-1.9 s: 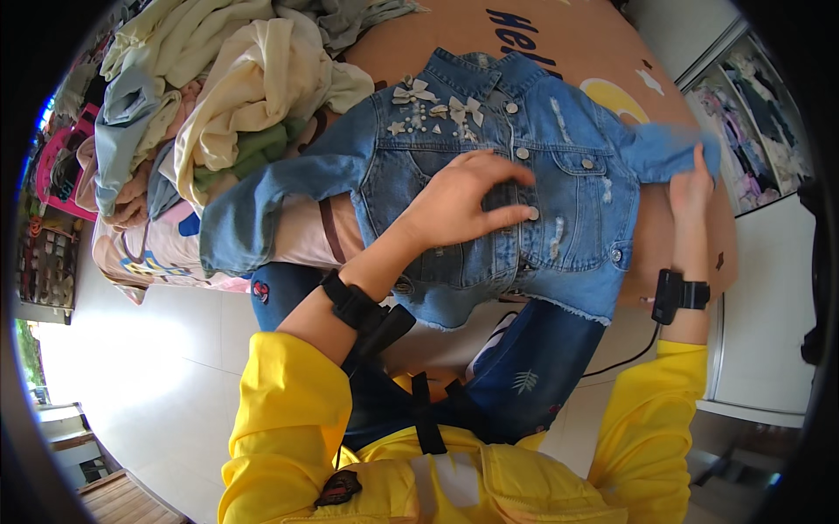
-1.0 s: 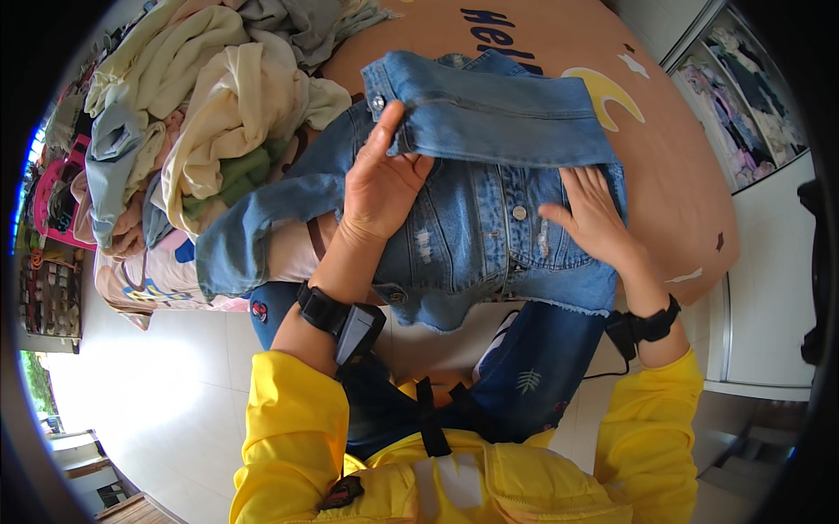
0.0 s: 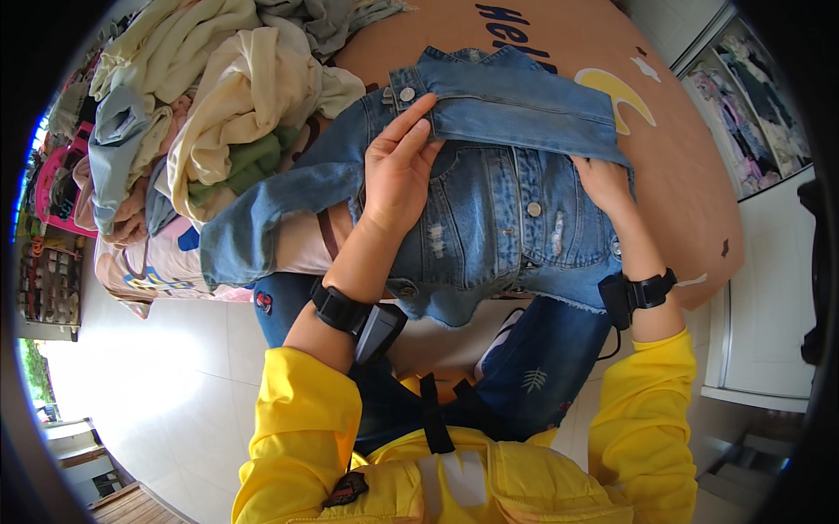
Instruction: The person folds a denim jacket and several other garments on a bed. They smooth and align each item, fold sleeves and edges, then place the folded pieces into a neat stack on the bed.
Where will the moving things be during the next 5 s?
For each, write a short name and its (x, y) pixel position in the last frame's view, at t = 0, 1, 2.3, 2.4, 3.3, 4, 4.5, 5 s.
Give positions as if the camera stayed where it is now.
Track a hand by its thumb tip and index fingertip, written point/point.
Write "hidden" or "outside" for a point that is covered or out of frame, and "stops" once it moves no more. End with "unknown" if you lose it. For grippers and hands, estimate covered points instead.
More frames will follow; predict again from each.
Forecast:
blue denim jacket: (492, 181) (488, 181) (467, 182) (467, 183) (443, 224) (488, 175) (517, 156) (476, 182)
left hand: (426, 125)/(428, 98) (440, 135)/(438, 113) (231, 277)/(223, 272) (229, 285)/(229, 279) (129, 384)/(147, 287) (479, 172)/(457, 139) (342, 183)/(318, 167) (316, 234)/(330, 248)
right hand: (569, 149)/(577, 137) (552, 134)/(554, 109) (463, 113)/(460, 107) (463, 116)/(456, 103) (309, 377)/(281, 208) (602, 59)/(587, 48) (280, 265)/(245, 172) (359, 188)/(354, 145)

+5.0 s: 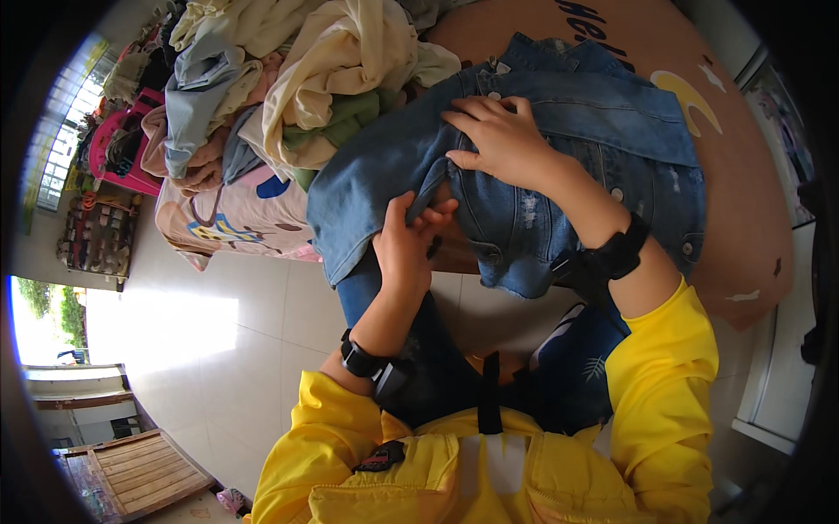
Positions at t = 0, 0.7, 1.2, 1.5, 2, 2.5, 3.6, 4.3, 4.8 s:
blue denim jacket: (564, 164) (580, 169) (575, 166) (578, 160) (577, 158) (576, 157) (571, 169) (576, 160) (582, 166)
left hand: (406, 195)/(418, 210) (264, 220)/(265, 180) (564, 189)/(557, 147) (559, 157)/(552, 129) (535, 115)/(532, 91) (554, 205)/(562, 181) (459, 119)/(447, 112) (463, 78)/(464, 92) (451, 72)/(444, 81)
right hand: (451, 157)/(448, 116) (404, 245)/(407, 158) (660, 82)/(638, 71) (644, 104)/(655, 95) (655, 114)/(657, 115) (662, 113)/(666, 114) (629, 146)/(632, 112) (500, 175)/(486, 164) (505, 210)/(491, 177)

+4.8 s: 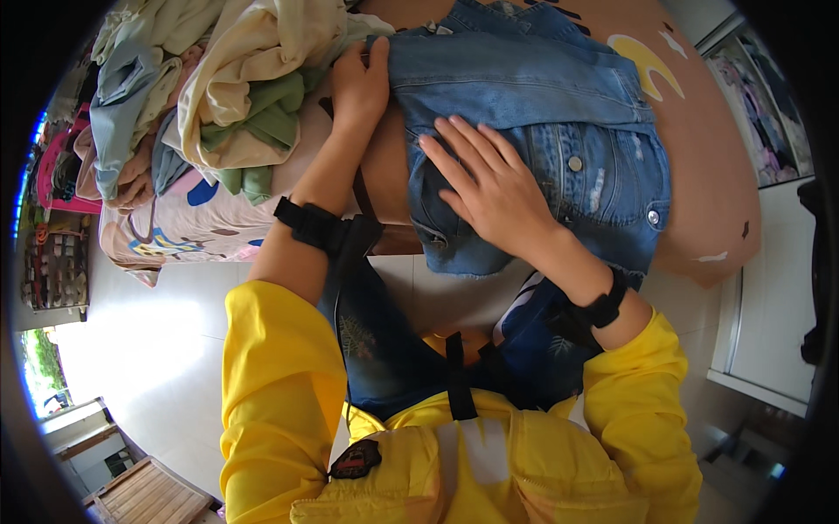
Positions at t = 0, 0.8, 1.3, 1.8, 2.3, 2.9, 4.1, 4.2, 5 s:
blue denim jacket: (535, 134) (540, 171) (530, 178) (534, 160) (525, 202) (514, 183) (511, 154) (511, 153) (508, 235)
left hand: (386, 42)/(379, 53) (446, 279)/(448, 267) (413, 310)/(378, 231) (423, 267)/(441, 263) (307, 187)/(328, 171) (410, 144)/(399, 100) (399, 68)/(406, 46) (403, 73)/(407, 51) (423, 391)/(445, 390)
right hand: (452, 187)/(434, 153) (671, 263)/(668, 251) (641, 285)/(648, 265) (631, 254)/(607, 240) (701, 267)/(695, 236) (650, 181)/(643, 180) (651, 124)/(645, 123) (644, 126)/(639, 125) (618, 375)/(615, 358)

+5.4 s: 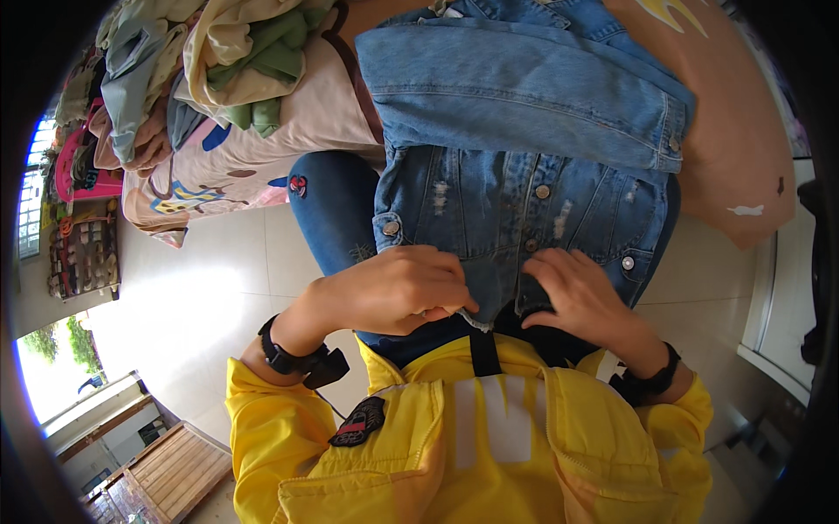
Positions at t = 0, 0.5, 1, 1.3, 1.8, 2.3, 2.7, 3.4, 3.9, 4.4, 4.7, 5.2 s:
blue denim jacket: (524, 155) (529, 150) (530, 108) (536, 51) (516, 51) (524, 66) (521, 63) (529, 66) (552, 43) (462, 41) (457, 46) (471, 49)
left hand: (445, 308)/(465, 308) (454, 281)/(436, 286) (429, 118)/(419, 66) (427, 28)/(420, 9) (396, 32)/(359, 12) (367, 80)/(331, 51) (380, 64)/(379, 41) (562, 148)/(581, 82) (548, 120)/(535, 40) (428, 78)/(386, 29) (403, 89)/(389, 26) (427, 56)/(370, 41)
right hand: (533, 311)/(527, 273) (518, 279)/(501, 255) (603, 190)/(552, 139) (598, 27)/(551, 4) (578, 14)/outside (688, 104)/(682, 101) (671, 81)/(674, 80) (687, 122)/(691, 113) (698, 96)/(700, 51) (461, 135)/(439, 59) (466, 53)/outside (527, 72)/(531, 36)

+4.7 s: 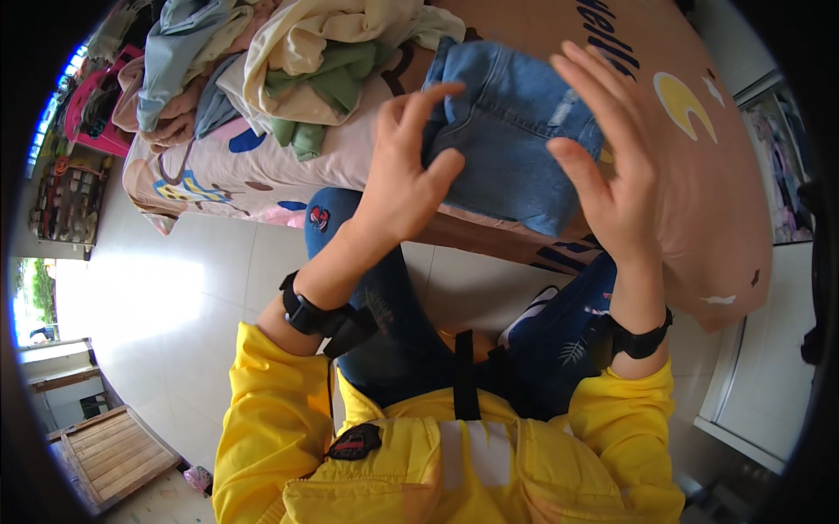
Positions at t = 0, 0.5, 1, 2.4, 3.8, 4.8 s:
blue denim jacket: (511, 134) (516, 134) (509, 146) (692, 233) (746, 194) (752, 201)
cream and green clothing bundle: (321, 63) (321, 63) (321, 63) (321, 63) (337, 36) (465, 127)
left hand: (452, 159)/(457, 94) (479, 131)/(423, 95) (512, 181)/(518, 172) (564, 296)/(607, 204) (368, 86)/(330, 46) (475, 213)/(476, 165)
right hand: (527, 151)/(543, 79) (559, 168)/(571, 135) (502, 219)/(511, 188) (729, 284)/(713, 247) (745, 241)/(757, 229) (574, 165)/(563, 144)

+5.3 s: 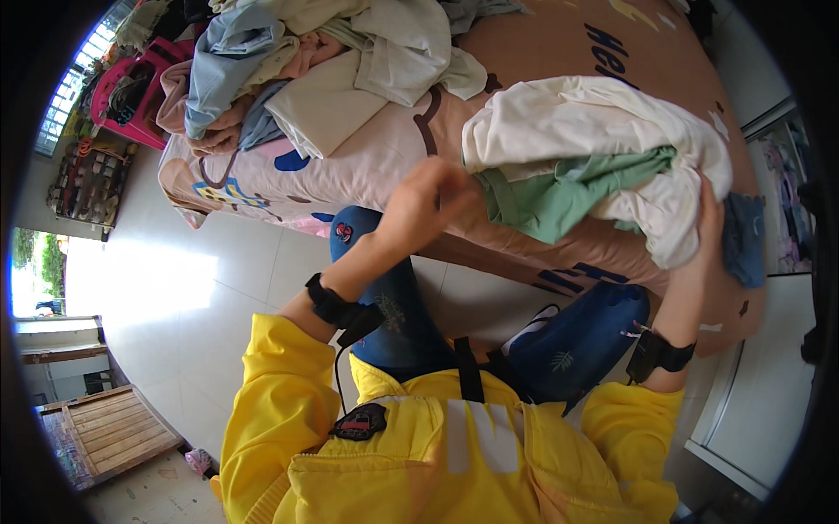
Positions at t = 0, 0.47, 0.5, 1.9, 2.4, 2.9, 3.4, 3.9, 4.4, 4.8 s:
cream and green clothing bundle: (596, 164) (583, 173) stops
off-white garment: (324, 107) (324, 107) (324, 107) (324, 107) (341, 92) (339, 101) (371, 117) (514, 334) (214, 12) (370, 81)
left hand: (467, 207)/(461, 175) (494, 215)/(493, 179) (496, 216)/(490, 183) (327, 152)/(309, 120) (341, 113)/(330, 76) (329, 135)/(316, 99) (368, 134)/(364, 118) (417, 372)/(429, 327) (128, 73)/(138, 54) (360, 98)/(347, 82)
right hand: (685, 168)/(683, 162) (554, 232)/(549, 191) (555, 229)/(549, 191) (591, 190)/(594, 188) (585, 198)/(588, 190) (580, 207)/(583, 188) (576, 213)/(579, 192) (565, 229)/(567, 208) (563, 223)/(565, 213) (563, 233)/(565, 218)

